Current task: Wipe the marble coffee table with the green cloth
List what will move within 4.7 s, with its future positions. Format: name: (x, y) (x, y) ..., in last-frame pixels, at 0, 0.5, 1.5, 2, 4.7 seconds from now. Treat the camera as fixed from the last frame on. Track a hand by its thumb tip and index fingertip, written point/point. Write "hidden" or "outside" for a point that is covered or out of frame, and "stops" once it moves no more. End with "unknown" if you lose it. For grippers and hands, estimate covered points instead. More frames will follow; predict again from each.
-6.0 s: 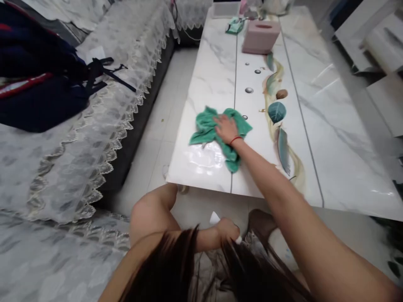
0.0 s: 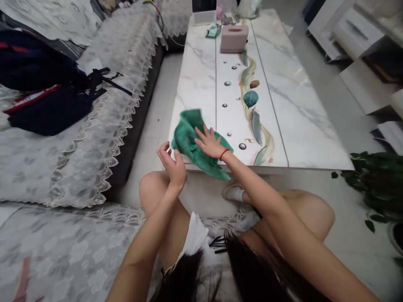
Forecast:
green cloth: (198, 143) (195, 141) (190, 116) (188, 141) (204, 145)
left hand: (175, 150)/(171, 142) (196, 129)/(192, 121) (179, 116)/(173, 115) (178, 138)/(173, 140) (196, 150)/(199, 154)
right hand: (191, 140)/(193, 131) (194, 133)/(189, 129) (181, 113)/(179, 114) (180, 136)/(172, 138) (198, 141)/(188, 141)

